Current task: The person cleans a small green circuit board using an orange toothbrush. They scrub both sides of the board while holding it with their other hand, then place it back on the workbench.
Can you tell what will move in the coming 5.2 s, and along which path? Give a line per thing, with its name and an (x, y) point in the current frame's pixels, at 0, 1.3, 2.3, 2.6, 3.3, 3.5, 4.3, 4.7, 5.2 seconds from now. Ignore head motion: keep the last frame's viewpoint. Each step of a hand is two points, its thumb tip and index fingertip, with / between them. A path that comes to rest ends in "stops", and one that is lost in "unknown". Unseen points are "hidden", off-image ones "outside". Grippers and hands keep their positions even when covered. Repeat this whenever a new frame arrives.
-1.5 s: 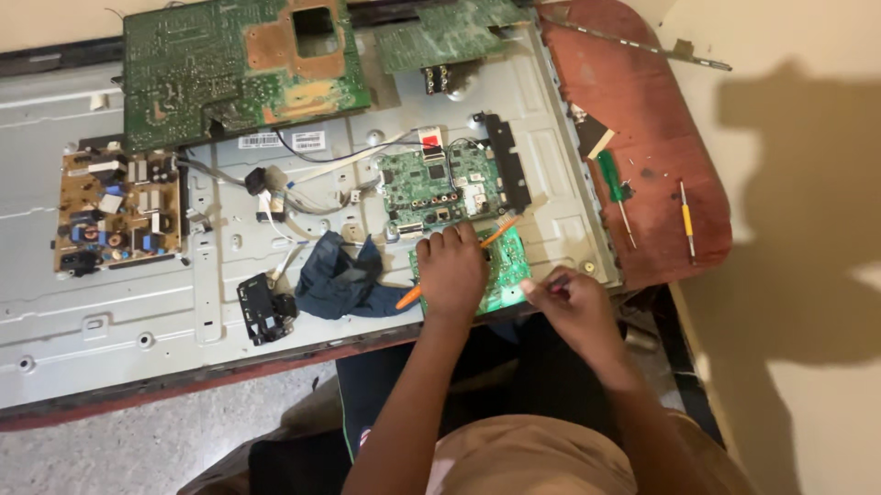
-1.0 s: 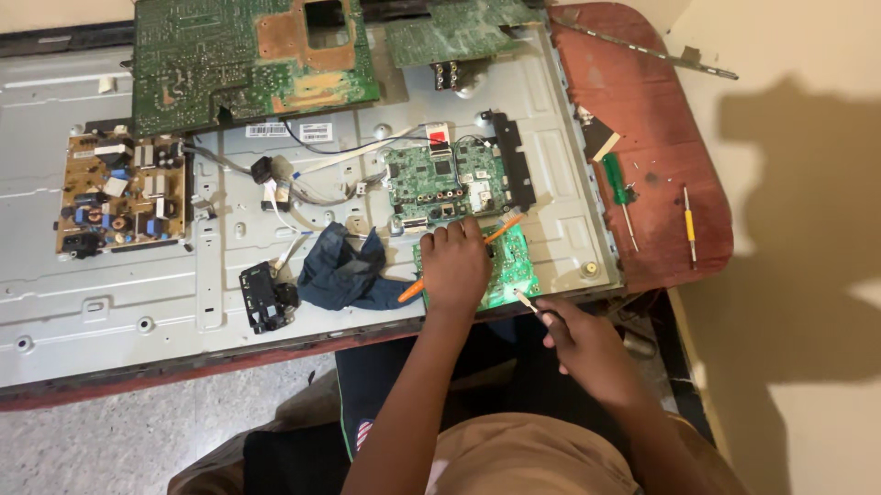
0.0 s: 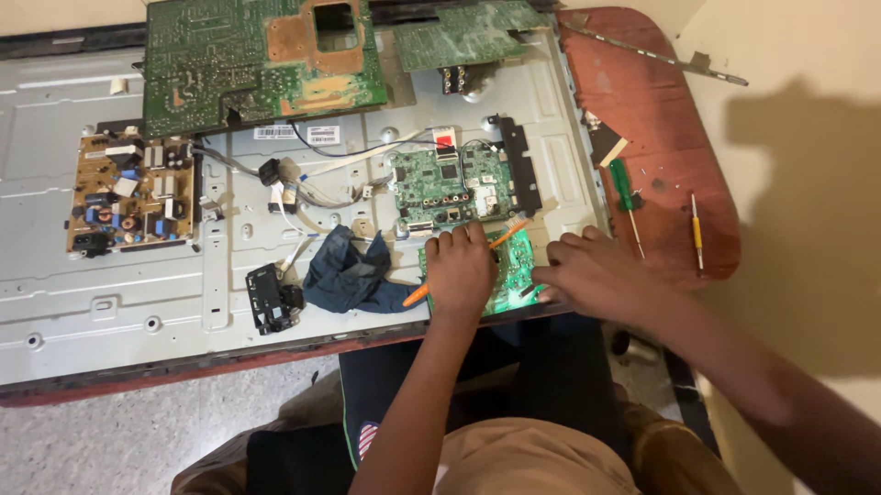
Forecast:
small green circuit board: (483, 272) (480, 276) (487, 274) (488, 276) (485, 274) (486, 276) (491, 268) (496, 266) (499, 263)
red and black screwdriver: (542, 287) (542, 302) (568, 299) (552, 317) (550, 313) (558, 300) (533, 321) (533, 311) (533, 322)
right hand: (554, 295)/(543, 283) (529, 297)/(547, 307) (566, 303)/(568, 287) (557, 333)/(544, 305) (553, 320)/(543, 303) (552, 314)/(552, 315) (532, 306)/(525, 318) (532, 301)/(524, 315) (534, 311)/(526, 327)

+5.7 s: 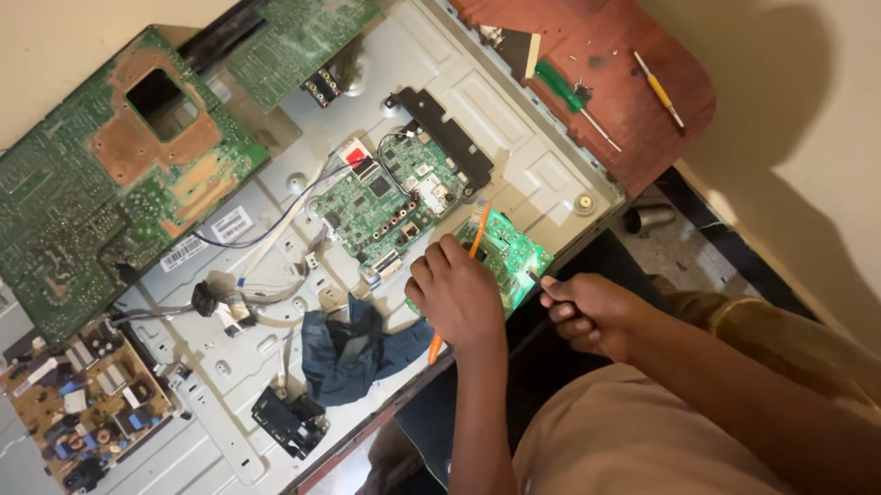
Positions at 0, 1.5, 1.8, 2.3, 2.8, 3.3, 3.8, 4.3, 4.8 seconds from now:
small green circuit board: (486, 269) (468, 279) (468, 277) (470, 275) (472, 277) (469, 277) (472, 278) (478, 275) (476, 267)
red and black screwdriver: (553, 292) (547, 278) (534, 280) (540, 283) (546, 286) hidden hidden hidden hidden
left hand: (453, 256)/(451, 249) (472, 249)/(463, 210) (499, 263)/(474, 210) (479, 245)/(472, 210) (479, 249)/(476, 211) (493, 257)/(473, 214) (479, 250)/(476, 213) (483, 250)/(482, 217) (479, 244)/(478, 206)
right hand: (546, 284)/(551, 302) (542, 288)/(538, 281) (534, 282)/(536, 304) (539, 312)/(547, 294) (537, 281)/(535, 291) (523, 273)/(525, 302) (535, 287)/(540, 300) (552, 311)/(548, 304) (556, 275)/(563, 279)

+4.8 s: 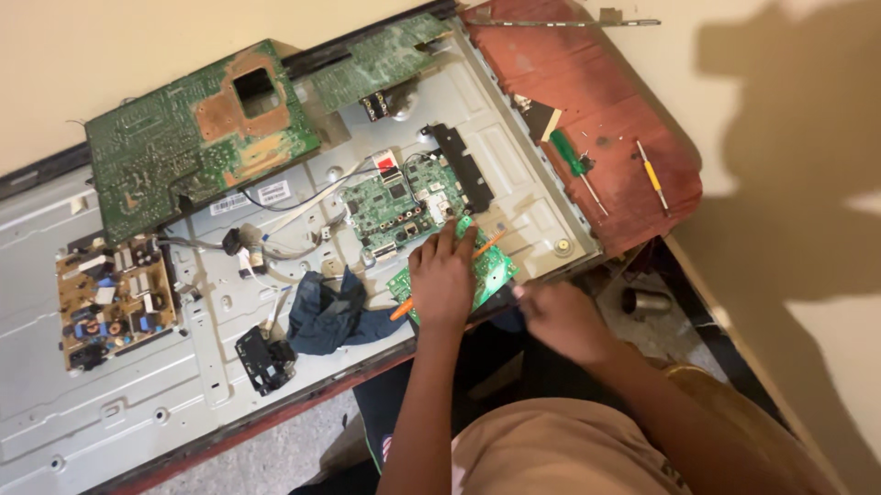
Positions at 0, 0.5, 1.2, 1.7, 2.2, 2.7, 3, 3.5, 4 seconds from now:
red and black screwdriver: hidden (522, 263) hidden hidden hidden (520, 308) stops
left hand: (462, 255)/(469, 224) (461, 254)/(467, 225) (460, 256)/(464, 226) (457, 256)/(463, 230) (461, 255)/(468, 234) (459, 258)/(468, 240) (458, 257)/(468, 243) stops
right hand: (517, 297)/(524, 304) (527, 277)/(537, 277) (495, 305)/(516, 319) (525, 293)/(527, 301) (552, 299)/(541, 301) (509, 307)/(515, 310) (510, 307)/(510, 328) stops

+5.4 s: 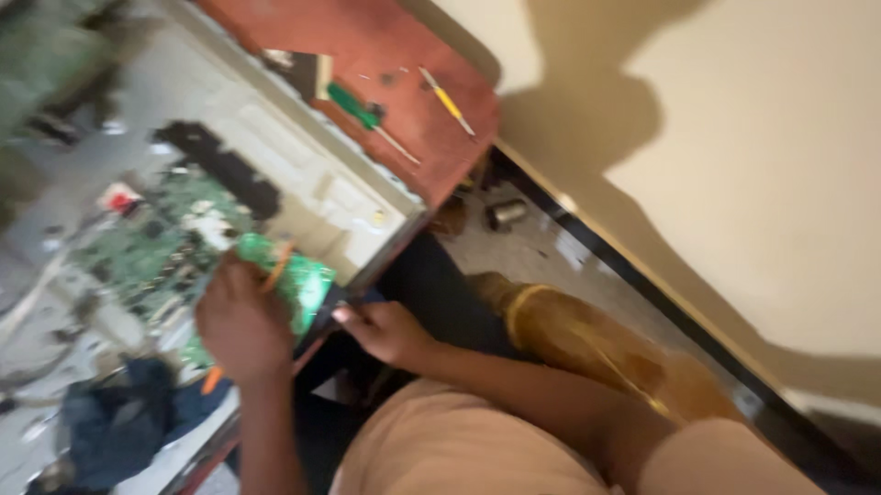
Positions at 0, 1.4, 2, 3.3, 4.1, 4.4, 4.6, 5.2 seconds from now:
small green circuit board: (264, 305) (230, 340) (229, 338) (197, 366) (197, 366) (197, 366) (197, 366) (221, 341)
orange toothbrush: (249, 318) (201, 360) (203, 362) outside outside outside outside outside
red and black screwdriver: (355, 312) (358, 322) (345, 369) (300, 348) (323, 361) (322, 378) (329, 345) (290, 330)
left hand: (253, 285)/(249, 279) (234, 301)/(206, 276) (234, 300)/(205, 273) (237, 402)/(246, 383) (215, 407)/(230, 401) (71, 467)/(84, 459) (202, 430)/(168, 412) (285, 402)/(261, 350)
right hand: (333, 315)/(357, 338) (328, 326)/(324, 312) (332, 363)/(322, 351) (322, 359)/(309, 342) (339, 368)/(318, 350) (338, 382)/(318, 364) (325, 358)/(309, 334) (287, 342)/(275, 324)

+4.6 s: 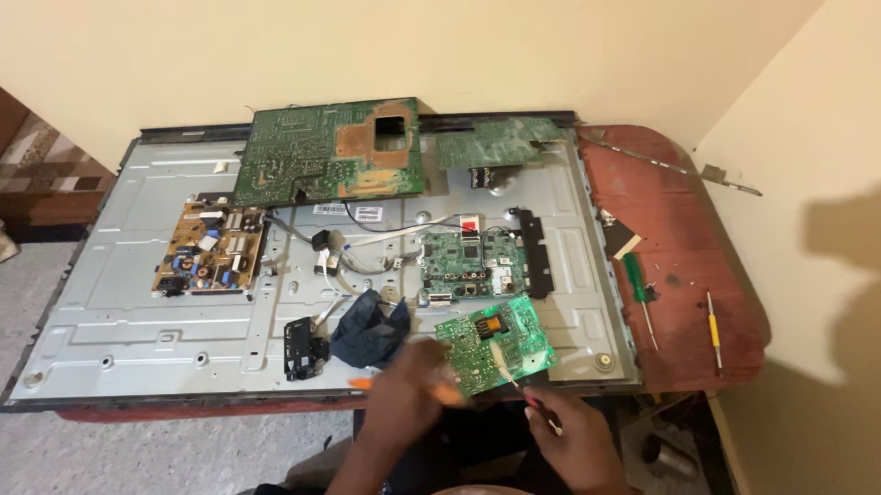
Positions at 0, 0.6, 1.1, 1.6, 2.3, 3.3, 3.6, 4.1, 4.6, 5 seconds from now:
small green circuit board: (494, 345) (494, 342) (492, 345) (487, 336) stops
orange toothbrush: (406, 389) (442, 415) stops
red and black screwdriver: (537, 406) (522, 373) (511, 358) (516, 356) (514, 358) (523, 380) (534, 382) (536, 386) (538, 386) (555, 385)
left hand: (442, 377)/(440, 351) (471, 414)/(493, 369) (476, 413)/(494, 375) (480, 406)/(492, 367) (480, 401)/(491, 361) (474, 396)/(488, 358) (470, 405)/(492, 360) (460, 411)/(491, 360) stops
right hand: (527, 411)/(530, 387) (515, 378)/(515, 362) (506, 366)/(508, 353) (510, 362)/(513, 351) (512, 366)/(515, 353) (521, 384)/(523, 370) (531, 392)/(534, 374) (530, 392)/(532, 375) (529, 391)/(532, 375) (536, 378)/(531, 357)

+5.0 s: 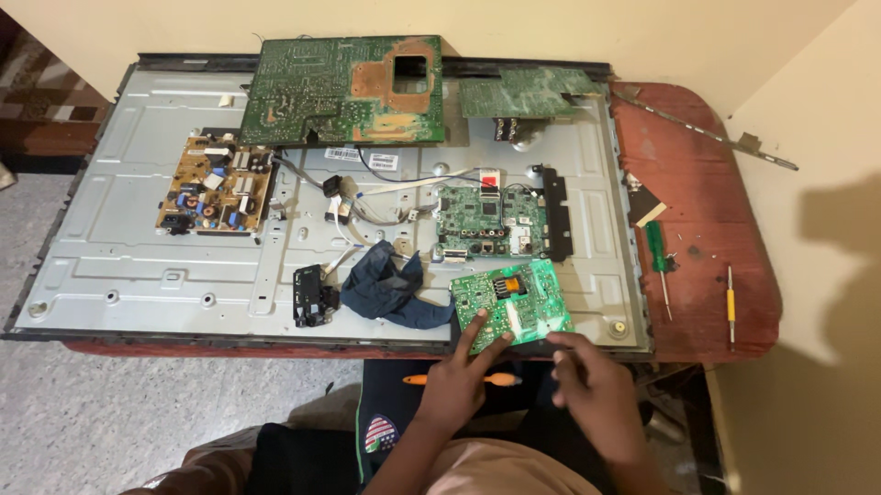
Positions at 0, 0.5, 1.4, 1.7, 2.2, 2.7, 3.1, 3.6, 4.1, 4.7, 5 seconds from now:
small green circuit board: (511, 305) (509, 326) (504, 309) (499, 316) (491, 323) (498, 322) stops
orange toothbrush: (461, 380) (462, 386) (433, 313) (428, 318) (420, 323) (439, 303) (441, 300) (443, 297) stops
red and black screwdriver: (575, 364) (588, 330) (539, 333) (530, 344) (541, 333) (531, 346) (531, 350) (533, 346) (533, 347) (538, 353) (538, 353)
left hand: (475, 382)/(507, 335) (473, 372)/(484, 343) (462, 317)/(439, 322) (447, 319)/(430, 311) (444, 301)/(442, 280) (465, 288)/(461, 272) (473, 292)/(480, 279) stops
right hand: (556, 356)/(552, 334) (583, 305)/(564, 314) (526, 318)/(521, 300) (514, 323)/(512, 304) (514, 318)/(519, 303) (511, 333)/(510, 323) (509, 336)/(511, 329) (514, 333)/(515, 327) (511, 338)/(512, 331) (512, 349)/(515, 347) (509, 355)/(516, 355)

